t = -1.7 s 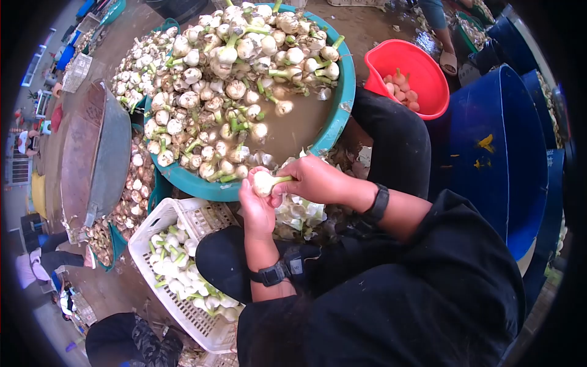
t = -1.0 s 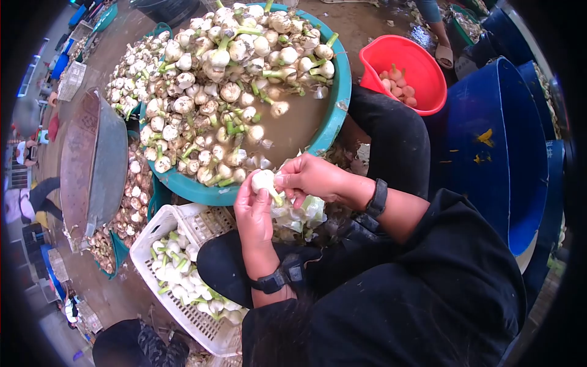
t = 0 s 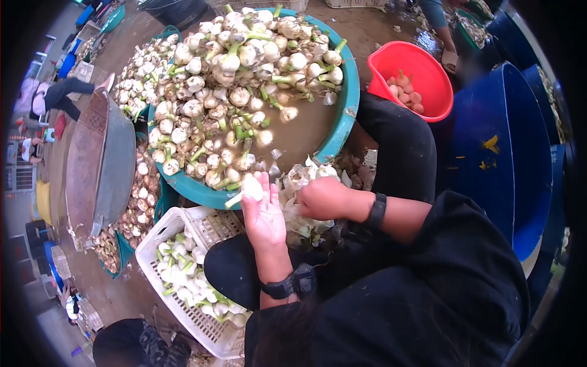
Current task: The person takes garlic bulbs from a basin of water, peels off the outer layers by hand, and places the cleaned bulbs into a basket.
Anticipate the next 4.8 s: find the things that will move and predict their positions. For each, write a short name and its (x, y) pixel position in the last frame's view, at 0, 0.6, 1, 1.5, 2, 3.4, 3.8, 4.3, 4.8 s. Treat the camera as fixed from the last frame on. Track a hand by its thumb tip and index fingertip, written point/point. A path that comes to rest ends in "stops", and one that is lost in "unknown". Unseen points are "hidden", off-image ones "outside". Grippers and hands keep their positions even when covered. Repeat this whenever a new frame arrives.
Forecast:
garlic bulb with green stem: (251, 189) (261, 185) (417, 68) hidden hidden hidden hidden hidden hidden
garlic bulb with green stem: (289, 114) (289, 114) (282, 99) (256, 191) (271, 194) hidden hidden hidden hidden
garlic bulb with green stem: hidden hidden hidden hidden (265, 122) (287, 140) (264, 187) (279, 185) (278, 172)
left hand: (242, 196)/(247, 175) (251, 186)/(251, 178) (255, 177)/(251, 175) (251, 180)/(250, 176) (261, 184)/(261, 168) (232, 190)/(235, 189) (238, 185)/(244, 176) (249, 185)/(255, 168) (253, 191)/(253, 181)
right hand: (304, 202)/(309, 197) (287, 148)/(278, 169) (289, 108)/(283, 106) (279, 192)/(278, 187) (281, 180)/(284, 190) (281, 135)/(278, 132) (268, 194)/(273, 194) (279, 180)/(289, 193) (284, 174)/(279, 178)

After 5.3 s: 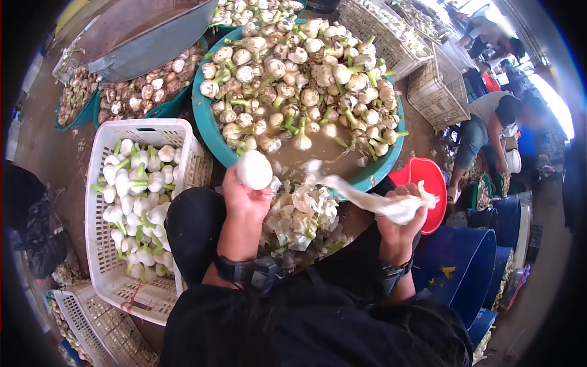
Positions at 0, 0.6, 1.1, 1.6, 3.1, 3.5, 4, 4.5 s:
garlic bulb with green stem: (302, 141) (310, 153) (319, 165) (318, 177) hidden hidden hidden hidden
garlic bulb with green stem: hidden hidden hidden hidden (289, 163) (289, 180) (305, 183) (242, 156)
left hand: (234, 155)/(253, 154) (247, 154)/(251, 158) (291, 170)/(280, 172) (308, 182)/(298, 163) (273, 150)/(280, 158) (289, 160)/(291, 167) (309, 194)/(314, 170) (230, 153)/(245, 159)
right hand: (425, 196)/(416, 196) (289, 146)/(283, 140) (295, 189)/(299, 188) (309, 184)/(310, 189) (305, 167)/(305, 173) (304, 186)/(304, 194) (320, 168)/(313, 176) (410, 186)/(394, 171)

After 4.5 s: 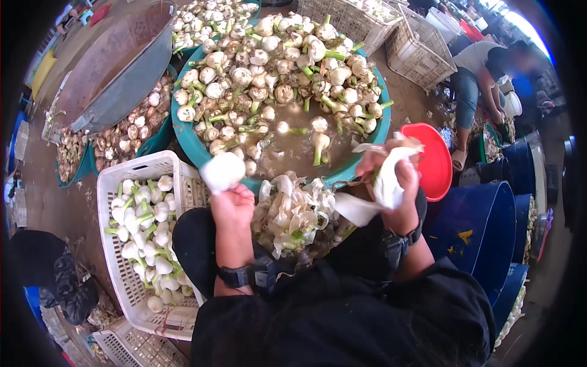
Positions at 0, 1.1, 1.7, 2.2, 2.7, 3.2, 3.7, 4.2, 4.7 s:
garlic bulb with green stem: (321, 142) (323, 139) (278, 184) (289, 179) (232, 175) hidden hidden hidden hidden
garlic bulb with green stem: hidden hidden hidden hidden (320, 152) (284, 156) (263, 159) (269, 162) (275, 166)
left hand: (212, 171)/(226, 173) (220, 169)/(228, 170) (273, 166)/(277, 167) (291, 192)/(295, 171) (213, 168)/(226, 163) (233, 159)/(251, 156) (252, 160)/(259, 162) (254, 162)/(257, 163) (267, 169)/(261, 165)
right hand: (386, 162)/(366, 149) (312, 138)/(308, 148) (293, 189)/(295, 193) (303, 163)/(296, 170) (383, 139)/(361, 135) (311, 165)/(312, 162) (286, 157)/(287, 154) (275, 161)/(274, 159) (280, 164)/(281, 152)

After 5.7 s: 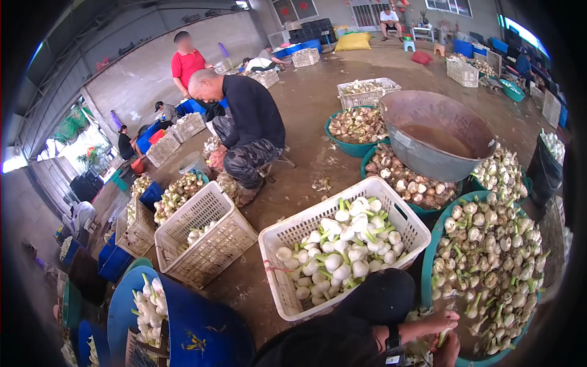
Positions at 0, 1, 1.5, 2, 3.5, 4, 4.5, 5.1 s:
garlic bulb with green stem: (448, 325) (456, 301) (456, 306) (413, 255) hidden hidden hidden hidden
garlic bulb with green stem: hidden (481, 310) (481, 310) (480, 314) (448, 347) (452, 350) (475, 350) (490, 319)
left hand: (458, 319)/(456, 321) (451, 291)/(455, 295) (455, 293)/(457, 298) (401, 244)/(409, 250) (446, 353)/(447, 347) (450, 354)/(450, 347) (469, 338)/(471, 336) (485, 306)/(482, 312)
right hand: (444, 335)/(443, 335) (488, 353)/(488, 346) (477, 319)/(468, 325) (474, 319)/(474, 319) (441, 355)/(438, 361) (454, 355)/(452, 355) (468, 363)/(468, 360) (491, 334)/(489, 339)

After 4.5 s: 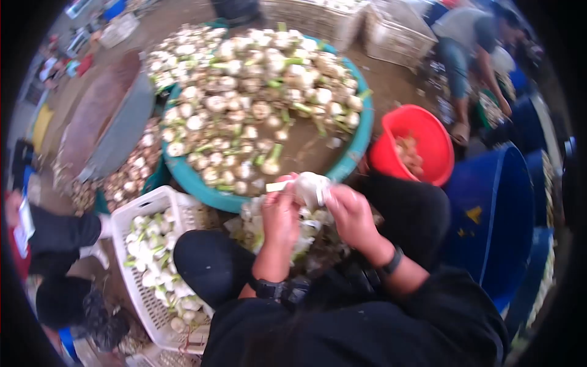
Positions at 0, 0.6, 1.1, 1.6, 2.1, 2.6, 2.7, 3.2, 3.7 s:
garlic bulb with green stem: (307, 189) (288, 139) (270, 164) (152, 248) hidden hidden hidden hidden hidden
garlic bulb with green stem: (271, 166) (271, 166) (271, 166) (271, 166) (260, 190) (265, 201) (270, 208) (269, 194) (233, 227)
left hand: (291, 183)/(293, 177) (268, 140)/(276, 145) (252, 167)/(262, 178) (142, 249)/(137, 253) (240, 177)/(254, 180) (237, 186)/(257, 180) (249, 186)/(265, 184) (271, 207)/(266, 196) (207, 224)/(220, 207)
right hand: (327, 198)/(323, 194) (310, 143)/(316, 145) (316, 176)/(323, 179) (290, 181)/(296, 178) (268, 188)/(275, 190) (277, 190)/(276, 201) (277, 194)/(278, 196) (271, 176)/(262, 183) (359, 129)/(335, 130)

